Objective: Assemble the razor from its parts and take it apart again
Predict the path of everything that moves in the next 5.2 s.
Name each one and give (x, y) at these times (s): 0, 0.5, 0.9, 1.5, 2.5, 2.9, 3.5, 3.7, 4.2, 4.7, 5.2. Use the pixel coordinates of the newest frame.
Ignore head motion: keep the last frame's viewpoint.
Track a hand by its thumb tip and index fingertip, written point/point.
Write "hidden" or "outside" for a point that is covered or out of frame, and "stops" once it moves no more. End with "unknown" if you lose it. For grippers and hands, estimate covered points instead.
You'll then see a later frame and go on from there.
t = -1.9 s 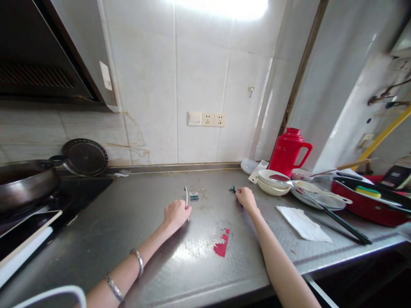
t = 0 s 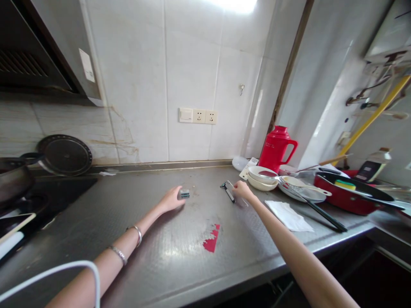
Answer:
razor blade cartridge in clear case: (184, 193) (185, 193) (187, 193) (206, 205) (242, 191) stops
left hand: (184, 200)/(183, 188) (182, 199)/(184, 188) (185, 198)/(186, 185) (203, 213)/(206, 193) (182, 206)/(185, 197) (182, 206)/(185, 197) (177, 205)/(180, 197) (165, 202)/(167, 195) (141, 206)/(141, 199) stops
right hand: (232, 190)/(234, 193) (234, 192)/(235, 193) (232, 184)/(229, 181) (210, 216)/(201, 200) (247, 197)/(239, 189) (246, 197)/(238, 189) (245, 189)/(241, 184) (239, 180)/(237, 181) (206, 190)/(204, 188) (204, 195)/(203, 193) (205, 195)/(203, 193)

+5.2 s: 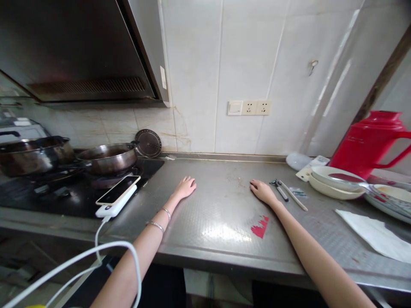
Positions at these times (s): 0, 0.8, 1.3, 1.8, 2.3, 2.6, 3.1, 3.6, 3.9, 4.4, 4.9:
black and silver razor handle: (280, 190) (280, 190) (281, 189) (282, 187) (278, 187) (258, 176) (226, 175) (214, 187) (213, 188) (214, 187) (216, 186)
left hand: (195, 185)/(195, 180) (195, 185)/(194, 180) (195, 184)/(195, 180) (202, 182)/(204, 181) (220, 183)/(223, 185) (227, 180)/(229, 185) (231, 177)/(232, 185) (215, 184)/(215, 187) (215, 185)/(213, 187) (216, 181)/(211, 187) (216, 186)/(211, 187)
right hand: (251, 186)/(249, 184) (252, 187)/(249, 184) (274, 182)/(272, 178) (285, 194)/(283, 193) (283, 193)/(281, 193) (261, 183)/(258, 182) (232, 183)/(231, 185) (236, 186)/(233, 188) (238, 188)/(235, 191) (270, 187)/(267, 185) (293, 196)/(294, 197)

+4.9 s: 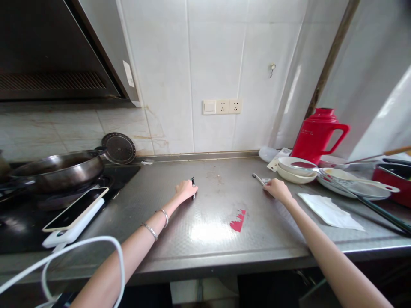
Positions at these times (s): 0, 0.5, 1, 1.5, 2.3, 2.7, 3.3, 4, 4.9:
white toothbrush: (264, 184) (254, 181) (209, 183) (205, 188) stops
razor blade cartridge in clear case: (269, 183) (269, 183) (269, 183) (269, 183) (268, 179) (269, 181) (255, 176) (210, 183) (210, 183)
left hand: (195, 187)/(192, 189) (197, 186)/(194, 189) (200, 185)/(197, 187) (199, 183)/(196, 188) (196, 182)/(196, 188) (196, 182)/(195, 189) (196, 183)/(196, 189) (196, 183)/(196, 189) (189, 179)/(190, 184)
right hand: (265, 188)/(266, 188) (254, 184)/(253, 187) (211, 188)/(211, 188) (207, 187)/(208, 187) (269, 183)/(270, 175) (273, 186)/(267, 176) (257, 181)/(253, 171) (213, 186)/(210, 176) (220, 178)/(218, 174)

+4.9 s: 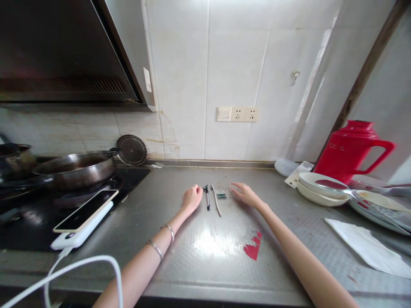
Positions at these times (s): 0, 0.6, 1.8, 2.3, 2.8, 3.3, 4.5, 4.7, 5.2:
black and silver razor handle: (207, 198) (207, 198) (207, 198) (197, 191) (197, 195) (197, 195) (205, 193) (206, 192) (207, 188)
white toothbrush: (216, 201) (216, 201) (216, 201) (216, 201) (216, 201) (216, 201) (216, 201) (216, 199) (223, 186)
left hand: (199, 189)/(199, 193) (196, 191)/(190, 185) (209, 195)/(207, 196) (201, 187)/(201, 189) (201, 188)/(201, 194) (200, 188)/(200, 193) (210, 185)/(210, 187) stops
right hand: (232, 190)/(230, 185) (243, 193)/(240, 190) (243, 193)/(240, 191) (243, 193)/(240, 191) (243, 193)/(240, 191) (243, 193)/(240, 191) (228, 192)/(231, 197) (214, 201)/(220, 205) (225, 188)/(225, 194)

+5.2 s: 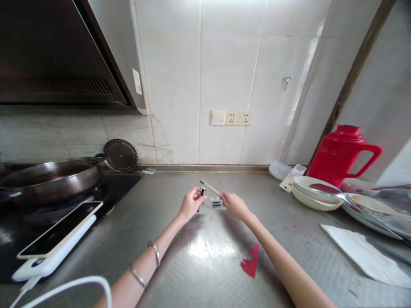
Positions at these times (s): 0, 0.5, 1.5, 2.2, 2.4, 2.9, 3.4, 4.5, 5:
white toothbrush: (218, 193) (221, 190) (224, 191) (226, 192) (222, 194) (228, 193) (223, 193) (221, 194) (227, 191)
right hand: (221, 196)/(220, 202) (227, 192)/(222, 190) (228, 193)/(224, 190) (229, 194)/(224, 192) (228, 196)/(223, 193) (229, 195)/(225, 192) stops

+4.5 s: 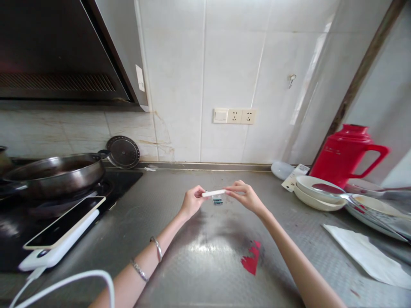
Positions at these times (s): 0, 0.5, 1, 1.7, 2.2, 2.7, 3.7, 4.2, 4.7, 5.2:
black and silver razor handle: (202, 196) (207, 195) (205, 195) (202, 197) (197, 187) (201, 188) (204, 193) (204, 192) (205, 189) (207, 192)
white toothbrush: (222, 192) (228, 188) (224, 192) (232, 185) (223, 188) (216, 210) (219, 204) (212, 212) (248, 176) (225, 187)
left hand: (210, 197)/(205, 196) (211, 198)/(206, 197) (211, 197)/(206, 196) (208, 192)/(202, 192) (199, 187)/(202, 191) (202, 189)/(205, 192) (209, 194)/(210, 191) (208, 194)/(209, 192) (207, 190)/(210, 188) (210, 191)/(209, 196)
right hand: (228, 192)/(224, 189) (231, 190)/(227, 188) (231, 192)/(227, 189) (236, 187)/(231, 184) (222, 195)/(219, 188) (218, 221)/(218, 203) (215, 217)/(220, 200) (208, 225)/(214, 207) (245, 175)/(244, 188) (229, 185)/(235, 198)

